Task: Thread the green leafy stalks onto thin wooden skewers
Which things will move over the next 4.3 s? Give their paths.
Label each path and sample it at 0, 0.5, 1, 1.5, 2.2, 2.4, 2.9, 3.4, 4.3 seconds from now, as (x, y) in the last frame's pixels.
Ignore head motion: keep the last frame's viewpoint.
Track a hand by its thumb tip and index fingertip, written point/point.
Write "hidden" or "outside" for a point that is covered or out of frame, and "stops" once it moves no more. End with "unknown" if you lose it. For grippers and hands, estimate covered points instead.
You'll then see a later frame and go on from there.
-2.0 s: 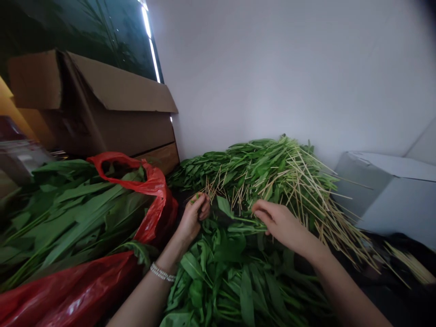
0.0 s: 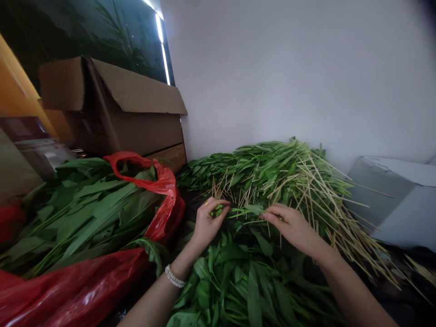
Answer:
handful of short green stem pieces: (216, 212) (225, 220) (226, 220) (216, 212) (213, 203) (218, 215) (228, 223) (214, 210) (218, 216)
leafy green stalk: (249, 213) (248, 216) (249, 218) (249, 225) (250, 213) (251, 212) (249, 217) (243, 216) (250, 217)
left hand: (228, 208)/(232, 204) (233, 216)/(236, 211) (228, 218)/(232, 216) (220, 211)/(222, 211) (220, 201)/(221, 203) (232, 213)/(233, 207) (231, 220)/(235, 217) (223, 209)/(226, 210) (232, 213)/(232, 213)
right hand: (264, 213)/(261, 221) (262, 216)/(262, 227) (263, 213)/(262, 223) (263, 225)/(265, 232) (266, 217)/(268, 218) (267, 216)/(268, 218) (263, 219)/(263, 221) (252, 221)/(252, 223) (264, 217)/(263, 217)

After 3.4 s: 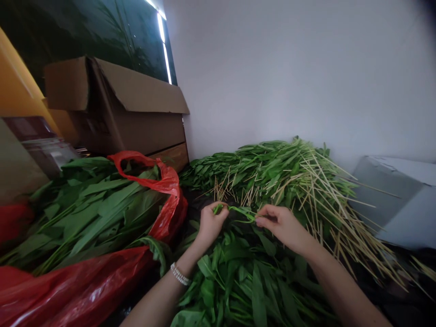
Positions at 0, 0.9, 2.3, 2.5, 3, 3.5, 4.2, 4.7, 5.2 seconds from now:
handful of short green stem pieces: (217, 209) (222, 215) (216, 209) (215, 209) (213, 208) (230, 223) (233, 226) (217, 207) (234, 230)
left hand: (226, 209)/(229, 209) (236, 212)/(235, 212) (227, 211)/(228, 216) (220, 207)/(220, 212) (220, 202)/(226, 205) (240, 221)/(242, 217) (237, 226)/(237, 224) (225, 203)/(226, 206) (242, 226)/(249, 219)
right hand: (256, 220)/(256, 222) (267, 217)/(267, 217) (250, 221)/(247, 222) (251, 223)/(249, 224) (261, 220)/(261, 220) (257, 220)/(258, 221) (254, 224)/(252, 228) (258, 222)/(253, 222) (257, 222)/(254, 227)

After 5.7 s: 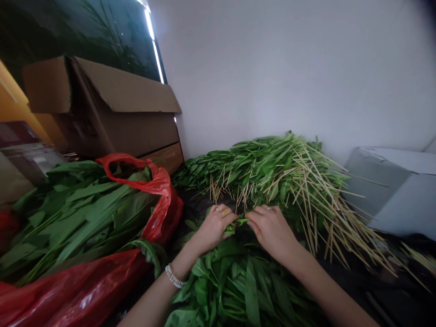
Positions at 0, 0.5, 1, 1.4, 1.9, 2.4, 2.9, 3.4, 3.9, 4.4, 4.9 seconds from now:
handful of short green stem pieces: (230, 229) (219, 216) (221, 218) (233, 233) (210, 207) (208, 208) (197, 203) (195, 203) (196, 203) stops
leafy green stalk: hidden hidden hidden hidden hidden hidden hidden hidden (267, 263) (265, 227) (333, 183)
left hand: (235, 227)/(238, 222) (225, 214)/(229, 218) (233, 213)/(238, 211) (240, 233)/(239, 226) (222, 208)/(224, 215) (221, 202)/(225, 207) (207, 195)/(213, 198) (204, 195)/(210, 196) (206, 195)/(212, 198) stops
right hand: (250, 221)/(248, 225) (244, 220)/(243, 225) (250, 222)/(248, 227) (247, 226)/(245, 231) (247, 216)/(241, 224) outside (259, 287)/(251, 286) (256, 231)/(253, 229) (284, 272)/(282, 269) (283, 217)/(283, 213) (390, 162)/(408, 163)

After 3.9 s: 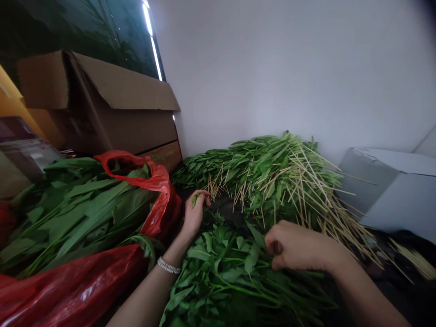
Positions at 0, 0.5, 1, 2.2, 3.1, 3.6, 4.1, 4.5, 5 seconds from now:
handful of short green stem pieces: (194, 201) (195, 201) (196, 200) (202, 204) (204, 207) (211, 210) (215, 221) (217, 215) (203, 206)
leafy green stalk: (262, 257) (260, 222) (324, 181) (286, 159) (240, 207) (236, 197) (241, 201) (246, 200) (248, 205)
left hand: (204, 193)/(210, 195) (205, 194)/(211, 196) (205, 194)/(211, 196) (209, 199)/(213, 199) (219, 202)/(221, 201) (220, 205)/(222, 204) (224, 212)/(228, 208) (227, 211)/(226, 197) (215, 201)/(216, 196)
right hand: (278, 265)/(276, 262) (278, 213)/(278, 209) (375, 161)/(391, 162) (358, 190)/(341, 187) (259, 199)/(256, 196) (260, 212)/(251, 194) (244, 215)/(244, 212) (269, 190)/(264, 190) (270, 190)/(265, 189)

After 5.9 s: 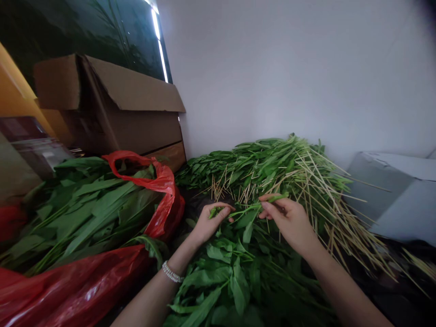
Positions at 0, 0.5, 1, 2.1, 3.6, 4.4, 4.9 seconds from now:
handful of short green stem pieces: (215, 212) (223, 221) (197, 201) (224, 224) (219, 216) (219, 210) (227, 224)
leafy green stalk: (251, 210) (248, 212) (244, 213) (243, 218) (239, 214) (241, 217) (242, 218)
left hand: (231, 208)/(235, 211) (233, 218)/(239, 216) (206, 197)/(211, 199) (231, 221)/(236, 220) (228, 214)/(232, 215) (231, 210)/(230, 200) (236, 222)/(243, 218)
right hand: (263, 203)/(259, 202) (256, 208)/(253, 213) (254, 208)/(249, 211) (249, 212)/(247, 212) (250, 218)/(243, 214) (252, 219)/(248, 220) (251, 219)/(245, 218)

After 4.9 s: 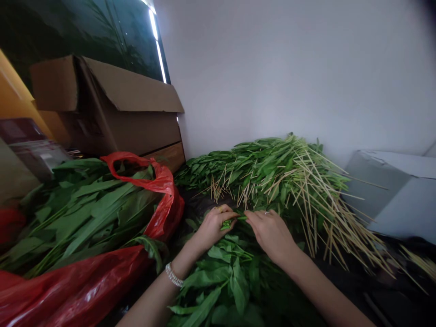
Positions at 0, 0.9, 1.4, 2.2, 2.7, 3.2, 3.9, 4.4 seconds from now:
handful of short green stem pieces: (226, 223) (205, 205) (226, 225) (198, 202) (229, 225) (227, 224) (194, 199) (201, 203)
leafy green stalk: hidden hidden hidden hidden hidden hidden (244, 225) (242, 206)
left hand: (236, 221)/(243, 217) (213, 200)/(216, 202) (239, 223)/(242, 218) (212, 202)/(216, 207) (244, 229)/(243, 223) (242, 222)/(244, 224) (208, 194)/(205, 192) (214, 198)/(211, 199)
right hand: (250, 219)/(245, 218) (254, 219)/(257, 226) (249, 222)/(252, 229) (251, 225)/(252, 233) (252, 227)/(246, 230) (251, 219)/(245, 230) (274, 237)/(273, 240) (262, 217)/(262, 220)

